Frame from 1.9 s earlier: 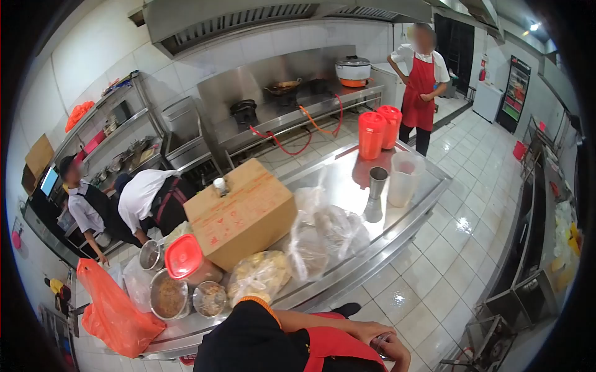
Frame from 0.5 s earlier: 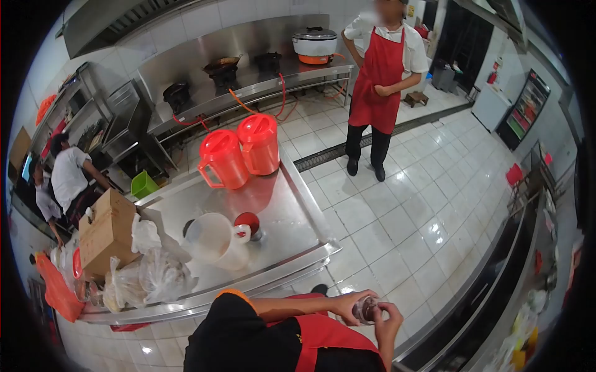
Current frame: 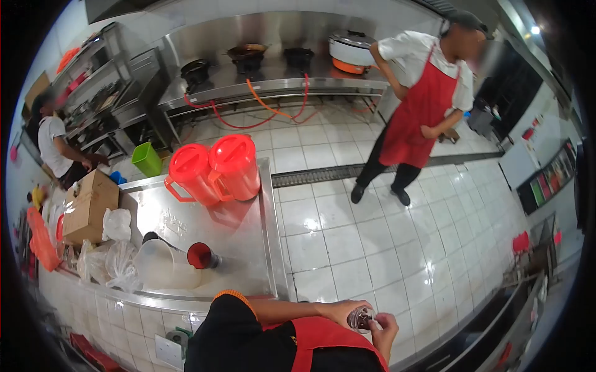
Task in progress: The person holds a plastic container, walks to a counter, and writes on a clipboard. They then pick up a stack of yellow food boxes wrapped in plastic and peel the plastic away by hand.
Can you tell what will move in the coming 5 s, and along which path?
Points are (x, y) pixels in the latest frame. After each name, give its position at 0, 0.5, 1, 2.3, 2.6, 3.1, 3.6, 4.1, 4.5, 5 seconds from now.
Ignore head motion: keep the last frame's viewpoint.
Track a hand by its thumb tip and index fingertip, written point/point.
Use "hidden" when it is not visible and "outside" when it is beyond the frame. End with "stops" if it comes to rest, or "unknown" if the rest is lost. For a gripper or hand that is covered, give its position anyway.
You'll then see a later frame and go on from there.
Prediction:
clear plastic cup of dark food: (360, 318) (377, 255) (345, 194) (228, 121) (205, 127) (178, 129) (161, 145) (174, 152) (173, 147) (167, 147)
left hand: (355, 332)/(371, 307) (379, 269)/(381, 240) (354, 199)/(342, 180) (236, 120)/(220, 124) (212, 124)/(198, 131) (183, 125)/(173, 133) (164, 140)/(158, 150) (176, 147)/(172, 158) (175, 142)/(172, 153) (168, 144)/(167, 148)
right hand: (367, 318)/(372, 316) (377, 260)/(376, 251) (349, 197)/(347, 196) (288, 131)/(290, 132) (269, 122)/(273, 122) (210, 134)/(214, 130) (183, 126)/(184, 125) (172, 153)/(175, 155) (171, 148)/(174, 149) (168, 147)/(170, 148)

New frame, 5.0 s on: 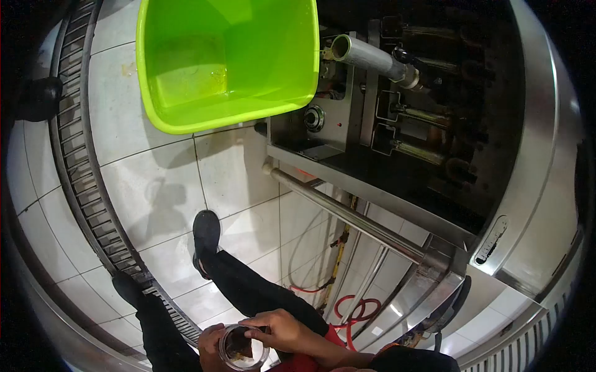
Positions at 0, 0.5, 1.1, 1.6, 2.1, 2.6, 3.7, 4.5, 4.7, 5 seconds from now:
clear plastic cup of dark food: (244, 347) (246, 346) (244, 351) (238, 352) (234, 348) (230, 348) (227, 349) outside outside outside
left hand: (258, 352)/(237, 334) (265, 358)/(233, 329) (261, 365)/(225, 334) (254, 364)/(220, 336) (252, 357)/(220, 334) (248, 357)/(215, 335) (244, 358)/(210, 339) outside outside outside
right hand: (246, 333)/(238, 320) (247, 331)/(240, 320) (246, 337)/(238, 327) (239, 338)/(235, 330) (236, 331)/(235, 327) (231, 332)/(231, 329) (225, 335)/(227, 333) (209, 370)/(212, 366) (217, 367)/(214, 365) outside

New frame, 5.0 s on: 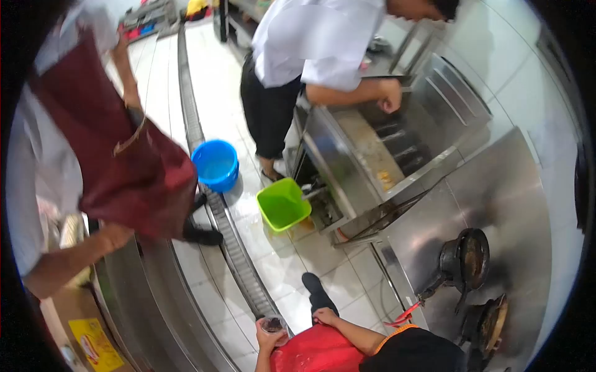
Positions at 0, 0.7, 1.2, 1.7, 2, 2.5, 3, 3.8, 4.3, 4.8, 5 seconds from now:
clear plastic cup of dark food: (275, 327) (329, 298) (335, 292) (338, 286) (341, 287) (331, 296) (336, 295) (333, 302) (332, 307) (342, 299) (345, 299)
left hand: (286, 329)/(266, 318) (342, 305)/(320, 286) (346, 295)/(323, 281) (352, 289)/(327, 277) (355, 288)/(329, 277) (342, 298)/(319, 285) (347, 299)/(323, 286) (344, 305)/(322, 291) (339, 308)/(318, 295) (351, 299)/(331, 286) (355, 304)/(336, 285)
right hand: (313, 312)/(313, 316) (357, 282)/(355, 284) (388, 249)/(374, 255) (389, 250)/(372, 257) (386, 252)/(374, 263) (390, 248)/(378, 261) (387, 250)/(369, 260) (385, 251)/(367, 260) (390, 246)/(367, 253) (391, 243)/(369, 250) (388, 240)/(366, 251)

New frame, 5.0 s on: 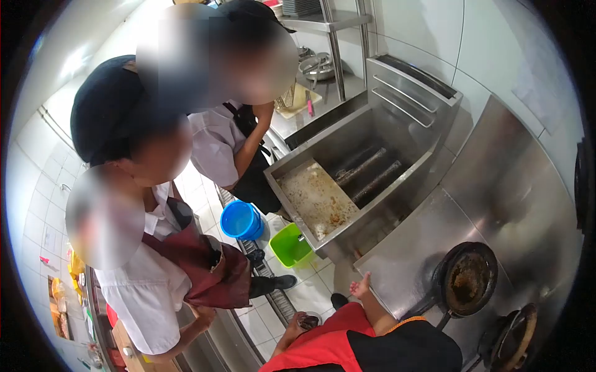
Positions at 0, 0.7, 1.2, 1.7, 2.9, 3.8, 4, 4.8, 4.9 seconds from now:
clear plastic cup of dark food: (309, 323) (288, 335) (300, 306) (312, 287) (314, 283) (315, 280) (315, 282) (312, 286) (311, 287)
left hand: (315, 327)/(304, 311) (293, 339)/(282, 323) (309, 309)/(295, 296) (323, 293)/(308, 276) (324, 287)/(308, 274) (326, 285)/(309, 271) (326, 287)/(309, 273) (321, 292)/(308, 277) (320, 293)/(306, 278)
right hand: (371, 267)/(353, 278) (354, 299)/(353, 301) (355, 266)/(359, 268) (396, 165)/(398, 169) (401, 266)/(394, 266) (379, 275)/(377, 270) (381, 275)/(379, 269) (378, 282)/(377, 274) (377, 282)/(376, 275)

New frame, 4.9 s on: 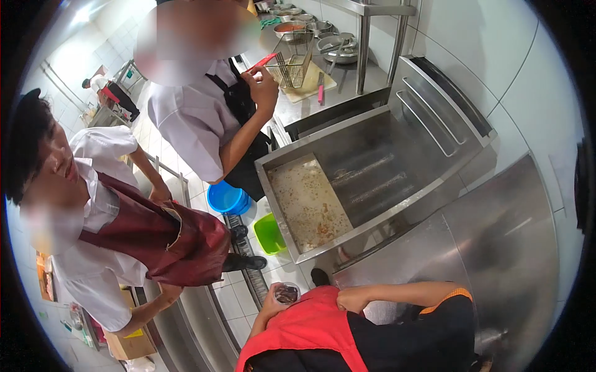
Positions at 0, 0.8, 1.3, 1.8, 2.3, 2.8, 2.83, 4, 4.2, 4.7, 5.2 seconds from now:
clear plastic cup of dark food: (286, 294) (270, 312) (258, 332) (257, 344) (250, 339) (250, 332) stops
left hand: (293, 302)/(282, 283) (281, 317)/(266, 301) (265, 339)/(253, 320) (263, 351)/(252, 332) (258, 346)/(245, 328) (258, 340)/(245, 321) (258, 339)/(246, 321) (263, 338)/(250, 319) stops
right hand: (350, 315)/(351, 306) (330, 330)/(330, 321) (310, 362)/(311, 351) (292, 371)/(294, 365) (285, 358)/(285, 354) (287, 350)/(287, 344) (287, 351)/(286, 346) (301, 343)/(297, 340) (307, 337)/(304, 335) (312, 331)/(309, 328) (307, 330)/(307, 330)

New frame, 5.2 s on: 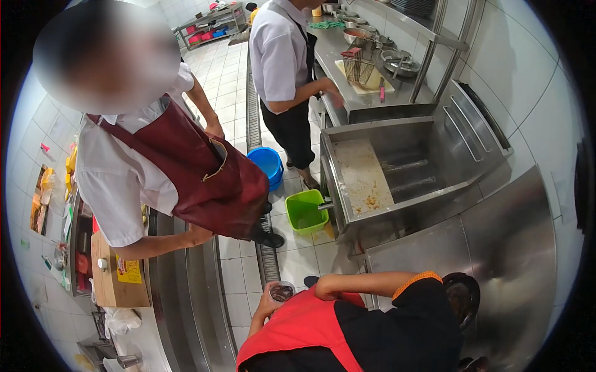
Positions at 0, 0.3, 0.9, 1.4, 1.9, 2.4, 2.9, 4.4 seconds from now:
clear plastic cup of dark food: (281, 292) (280, 292) (279, 293) (279, 295) (277, 295) (265, 287) (252, 294) outside
left hand: (291, 302)/(279, 281) (290, 302)/(277, 280) (288, 303)/(275, 282) (288, 305)/(275, 284) (289, 301)/(271, 284) (277, 292)/(254, 273) (266, 297)/(241, 283) outside
right hand: (342, 295)/(339, 297) (340, 296)/(336, 299) (337, 296)/(334, 300) (339, 303)/(336, 303) (342, 304)/(339, 302) (340, 303)/(337, 302) (250, 299)/(241, 256) (178, 358)/(167, 349)

